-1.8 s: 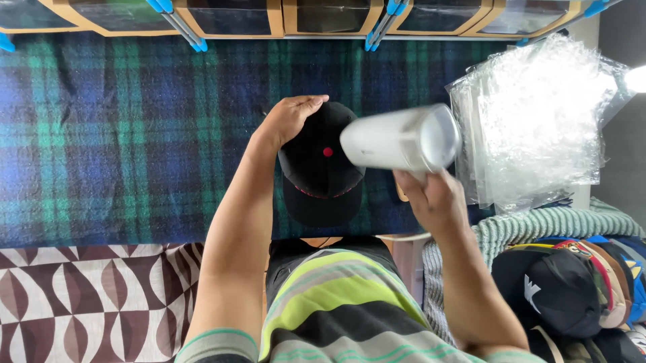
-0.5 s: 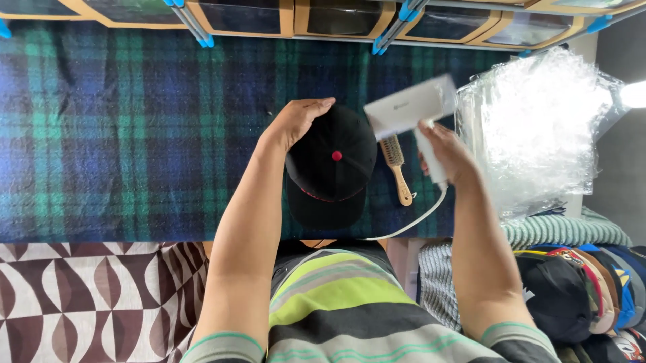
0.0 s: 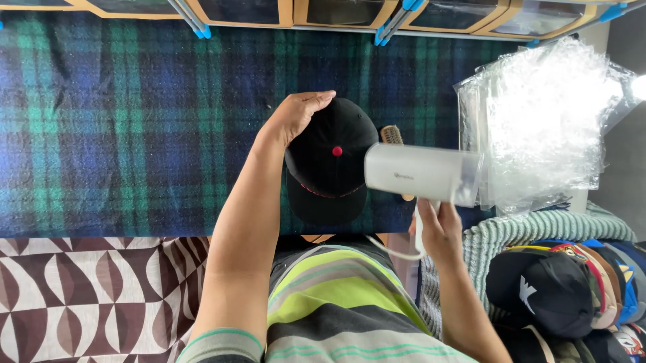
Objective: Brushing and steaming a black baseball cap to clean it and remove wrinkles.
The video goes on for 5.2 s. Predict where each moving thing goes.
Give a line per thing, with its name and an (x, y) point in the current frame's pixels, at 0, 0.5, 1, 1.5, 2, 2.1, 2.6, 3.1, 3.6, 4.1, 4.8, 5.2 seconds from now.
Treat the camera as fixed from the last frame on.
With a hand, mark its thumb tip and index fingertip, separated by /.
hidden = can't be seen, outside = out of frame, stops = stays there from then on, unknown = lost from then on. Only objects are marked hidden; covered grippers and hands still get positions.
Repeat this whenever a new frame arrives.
white handheld garment steamer: (420, 176) (410, 198) (406, 211) (286, 171) (283, 164) (289, 133) (272, 144) (244, 158) (237, 155) (326, 103) (237, 145) (297, 124)
left hand: (333, 96)/(333, 91) (334, 97)/(334, 91) (299, 100)/(298, 111) (331, 224)/(333, 201) (287, 200)/(274, 179) (305, 178)/(276, 160) (288, 184)/(264, 166) (256, 174)/(251, 175) (246, 173)/(242, 174) (307, 142)/(284, 118) (242, 159)/(239, 155) (290, 157)/(273, 140)
right hand: (423, 199)/(419, 197) (402, 222)/(410, 231) (398, 240)/(414, 234) (309, 233)/(320, 201) (342, 114)/(336, 96) (343, 115)/(337, 97) (340, 114)/(335, 95) (343, 115)/(336, 95) (359, 111)/(358, 104) (363, 119)/(361, 118) (363, 114)/(358, 103) (368, 120)/(360, 104)

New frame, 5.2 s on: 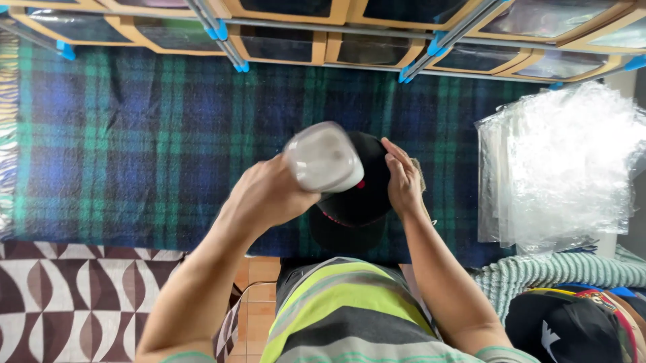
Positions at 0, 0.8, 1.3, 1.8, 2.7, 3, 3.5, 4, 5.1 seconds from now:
white handheld garment steamer: (325, 159) (262, 180) (383, 175) (423, 163) (429, 137) (442, 202) (413, 215) (399, 250) (375, 247)
left hand: (317, 191)/(302, 172) (263, 197)/(256, 198) (401, 216)/(396, 190) (354, 123)/(362, 127) (352, 121)/(350, 129) (324, 139)/(337, 135) (307, 183)/(305, 167) (313, 217)/(317, 214) (311, 219)/(315, 220)
right hand: (391, 156)/(383, 141) (400, 155)/(400, 139) (382, 228)/(397, 216) (421, 193)/(438, 184) (439, 143)/(438, 154) (445, 215)/(435, 223) (416, 242)/(423, 238) (407, 271)/(419, 267) (401, 277)/(408, 249)

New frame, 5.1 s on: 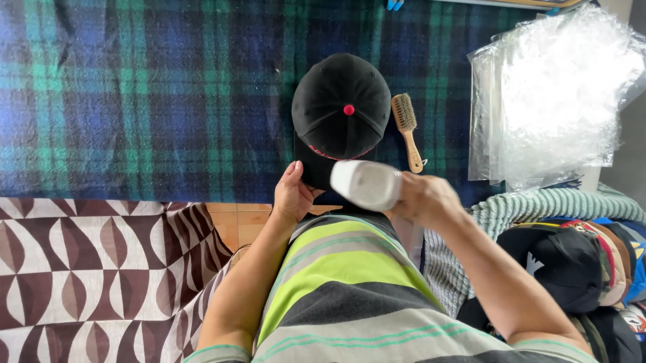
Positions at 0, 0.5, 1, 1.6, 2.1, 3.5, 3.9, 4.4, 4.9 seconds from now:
white handheld garment steamer: (366, 185) (397, 169) (291, 169) (406, 187) (401, 180) (399, 184) (446, 167) (298, 167) (328, 147)
left hand: (299, 162)/(303, 163) (297, 161)/(301, 164) (283, 167)/(295, 168) (298, 106)/(285, 82) (338, 59)/(346, 53) (336, 57)/(343, 50) (321, 82)/(321, 63) (321, 215)/(319, 200) (318, 192)/(311, 164)
right hand: (393, 212)/(401, 184) (404, 194)/(421, 182) (307, 194)/(317, 159) (394, 208)/(414, 195) (416, 209)/(407, 182) (384, 200)/(383, 198) (412, 182)/(417, 176) (353, 159)/(346, 146) (343, 72)/(339, 56)

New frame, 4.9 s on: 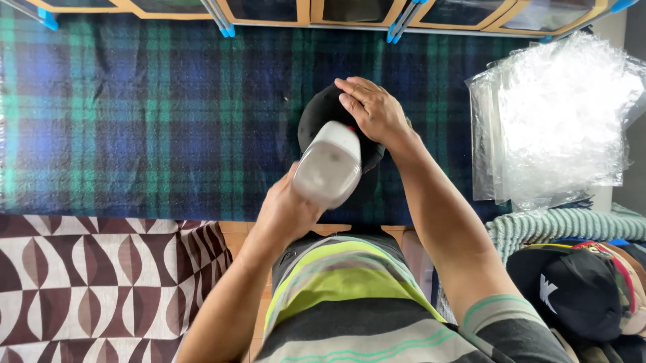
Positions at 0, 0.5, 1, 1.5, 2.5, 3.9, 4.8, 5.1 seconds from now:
white handheld garment steamer: (328, 164) (318, 182) (288, 195) (273, 183) (259, 167) (260, 172) (386, 181) (380, 186)
left hand: (319, 207)/(312, 180) (314, 215)/(303, 193) (307, 205)/(312, 215) (285, 190)/(289, 206) (273, 187)/(274, 198) (275, 199)/(262, 190) (338, 96)/(344, 82) (336, 92)/(342, 79)
right hand: (342, 97)/(338, 82) (342, 95)/(336, 80) (343, 96)/(337, 82) (342, 95)/(337, 79) (347, 91)/(339, 77) (377, 108)/(373, 99) (402, 210)/(402, 203) (395, 219)/(397, 198)

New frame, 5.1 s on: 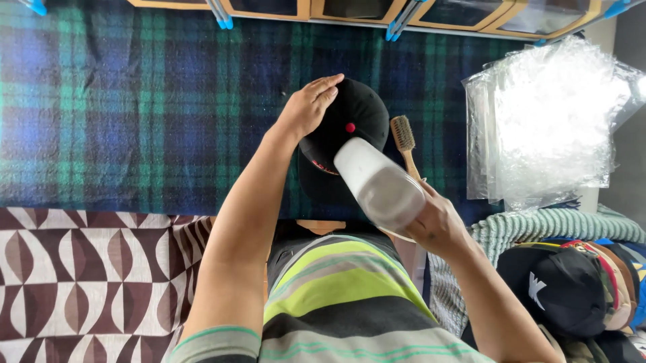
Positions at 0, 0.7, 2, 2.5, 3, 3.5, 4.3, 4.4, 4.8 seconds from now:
white handheld garment steamer: (378, 184) (406, 206) (428, 150) (432, 93) (230, 105) (209, 113) (195, 108) stops
wooden bristle brush: (406, 146) (406, 146) (406, 146) (406, 146) (406, 146) (404, 141) (348, 134) (352, 90) (329, 87)
left hand: (336, 89)/(342, 76) (336, 87)/(342, 75) (333, 86)/(338, 78) (292, 98)/(295, 111) (271, 166)/(265, 136) (220, 141)/(204, 134) (309, 174)/(303, 164) (309, 177)/(305, 169) (309, 177)/(305, 170)
right hand: (393, 216)/(396, 196) (407, 246)/(412, 225) (433, 167)/(421, 176) (430, 113)/(432, 121) (259, 198)/(271, 149) (408, 159)/(421, 150) (375, 151)/(369, 135) (381, 113)/(377, 105) (356, 111)/(349, 101)

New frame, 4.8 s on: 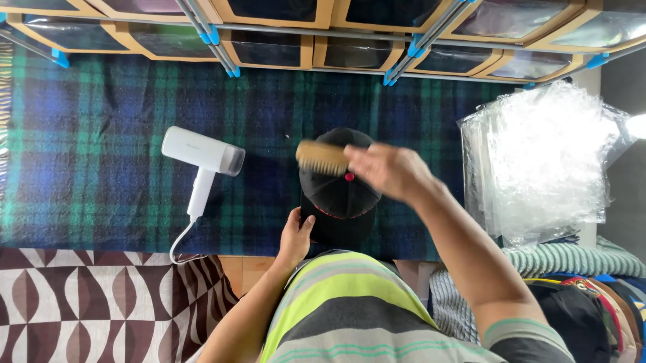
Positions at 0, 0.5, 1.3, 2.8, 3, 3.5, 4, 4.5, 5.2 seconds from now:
wooden bristle brush: (331, 159) (396, 157) (418, 175) (331, 114) (338, 149) (329, 155) (292, 187) (293, 174) (348, 185)
left hand: (312, 218)/(308, 210) (312, 217)/(308, 209) (309, 218)/(301, 207) (317, 138)/(322, 123) (319, 172)/(327, 153) (320, 180)/(319, 157) (298, 205)/(289, 185) (292, 192)/(286, 174) (302, 221)/(293, 209)
right hand: (356, 167)/(350, 156) (406, 171)/(400, 168) (412, 196)/(416, 189) (383, 187)/(384, 179) (382, 172)/(383, 162) (381, 167)/(384, 151) (380, 166)/(382, 150) (380, 166)/(384, 150) (363, 211)/(365, 195)

